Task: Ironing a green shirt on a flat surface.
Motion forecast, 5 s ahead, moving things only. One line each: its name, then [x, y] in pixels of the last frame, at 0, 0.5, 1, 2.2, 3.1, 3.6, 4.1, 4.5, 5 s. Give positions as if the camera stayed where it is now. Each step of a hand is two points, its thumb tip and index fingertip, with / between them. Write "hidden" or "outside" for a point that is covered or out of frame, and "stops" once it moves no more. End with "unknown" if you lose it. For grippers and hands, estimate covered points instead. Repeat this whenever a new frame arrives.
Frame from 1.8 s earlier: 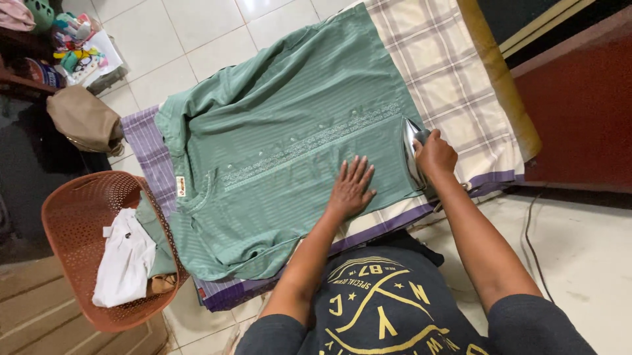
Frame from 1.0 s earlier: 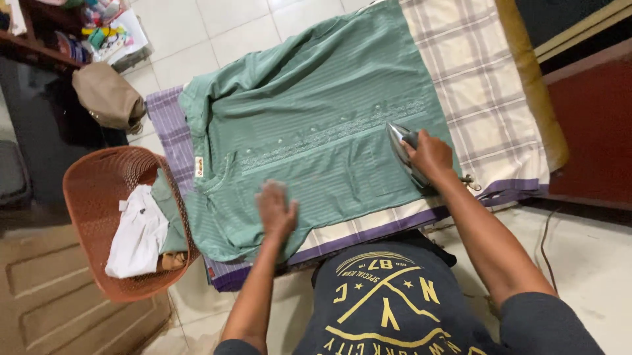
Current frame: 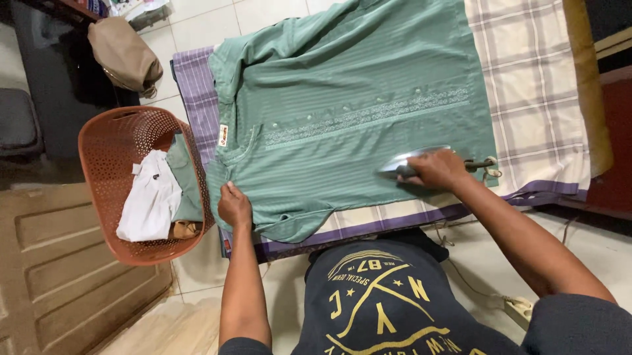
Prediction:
grey and silver clothes iron: [418, 167] [405, 166] [396, 178] [373, 165] [434, 143] [385, 145] [370, 128] [414, 140] [402, 117]
left hand: [231, 181]/[231, 189] [315, 216]/[307, 201] [309, 224]/[308, 222] [316, 187]/[303, 165] [366, 183]/[367, 159] [319, 154]/[299, 136] [340, 149]/[325, 127] [350, 139]/[335, 117] [349, 137]/[333, 114]
right hand: [401, 181]/[414, 167] [389, 168]/[406, 160] [384, 195]/[384, 186] [359, 184]/[368, 166] [426, 132]/[448, 134] [370, 140]/[385, 132] [361, 119]/[378, 116] [404, 130]/[424, 128] [399, 103]/[418, 102]

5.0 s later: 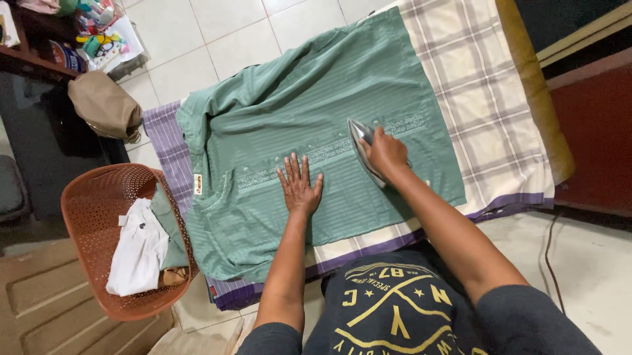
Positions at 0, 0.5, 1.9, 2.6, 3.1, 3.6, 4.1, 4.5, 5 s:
grey and silver clothes iron: [367, 152] [410, 143] [331, 184] [317, 182] [331, 205] [385, 161] [371, 167] [323, 191] [315, 204]
left hand: [321, 175]/[302, 155] [319, 176]/[300, 156] [276, 198]/[257, 181] [273, 194]/[254, 177] [272, 195]/[253, 179] [269, 192]/[250, 178] [291, 234]/[279, 211] [239, 220]/[222, 216] [229, 217]/[225, 226]
right hand: [362, 139]/[381, 136] [406, 128]/[427, 127] [316, 179]/[333, 171] [305, 174]/[323, 168] [322, 198]/[337, 189] [380, 151]/[400, 147] [359, 164]/[378, 158] [310, 195]/[319, 181] [301, 215]/[310, 198]

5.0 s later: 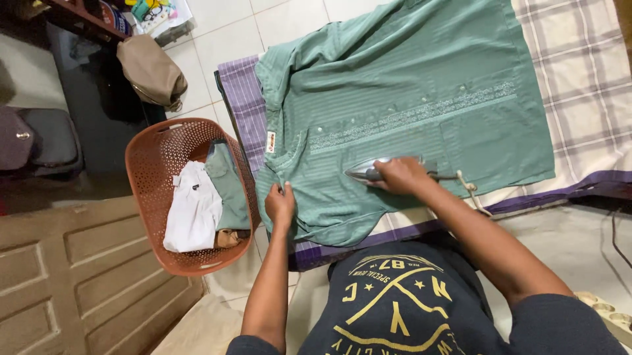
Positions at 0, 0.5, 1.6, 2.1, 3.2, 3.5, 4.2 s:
grey and silver clothes iron: [385, 173] [361, 161] [348, 164] [351, 161] [369, 169] [339, 173] [343, 175]
green embroidered long-sleeve shirt: [395, 116] [394, 116] [409, 115] [409, 116] [398, 114] stops
left hand: [288, 182]/[282, 192] [300, 156]/[291, 142] [297, 140]/[291, 144] [295, 140]/[290, 144] [308, 205]/[299, 219] [313, 211]/[307, 223] [320, 244]/[316, 245]
right hand: [370, 183]/[379, 167] [349, 155]/[365, 149] [328, 163]/[344, 156] [330, 158]/[346, 150] [355, 165]/[372, 158] [324, 180]/[333, 167] [322, 179]/[332, 169]

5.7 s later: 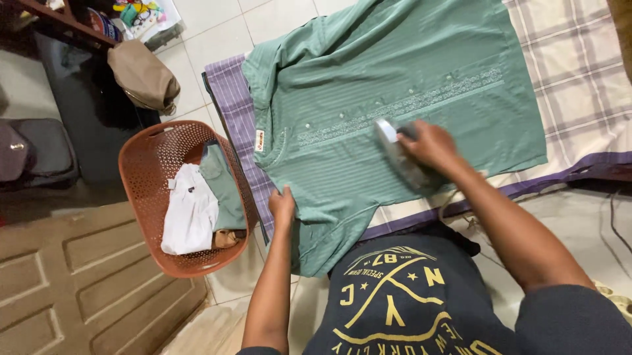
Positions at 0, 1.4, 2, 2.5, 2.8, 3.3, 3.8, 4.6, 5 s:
grey and silver clothes iron: [405, 154] [501, 151] [461, 161] [477, 138] [488, 130] [514, 115] [516, 90] [513, 97] [507, 99]
left hand: [287, 185]/[283, 195] [338, 188]/[324, 175] [382, 196]/[374, 171] [401, 162]/[390, 138] [408, 164]/[401, 138] [392, 160]/[379, 135] [359, 158]/[338, 143] [355, 160]/[331, 145] [354, 156]/[330, 140]
right hand: [398, 138]/[410, 132] [487, 145]/[510, 140] [443, 157]/[455, 151] [465, 133]/[484, 131] [479, 116]/[502, 118] [505, 103]/[531, 103] [513, 71]/[537, 75] [499, 89]/[521, 83] [498, 91]/[516, 84]

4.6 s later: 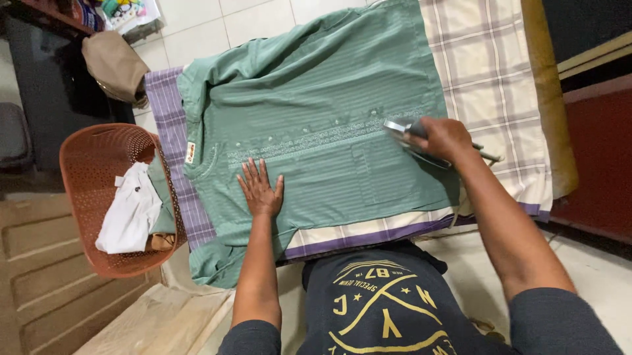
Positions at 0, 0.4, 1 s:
grey and silver clothes iron: [420, 139] [417, 140] [401, 143]
left hand: [281, 177]/[259, 159] [280, 173]/[258, 155] [264, 170]/[244, 152]
right hand: [407, 130]/[428, 127] [408, 132]/[426, 127] [384, 140]/[406, 140]

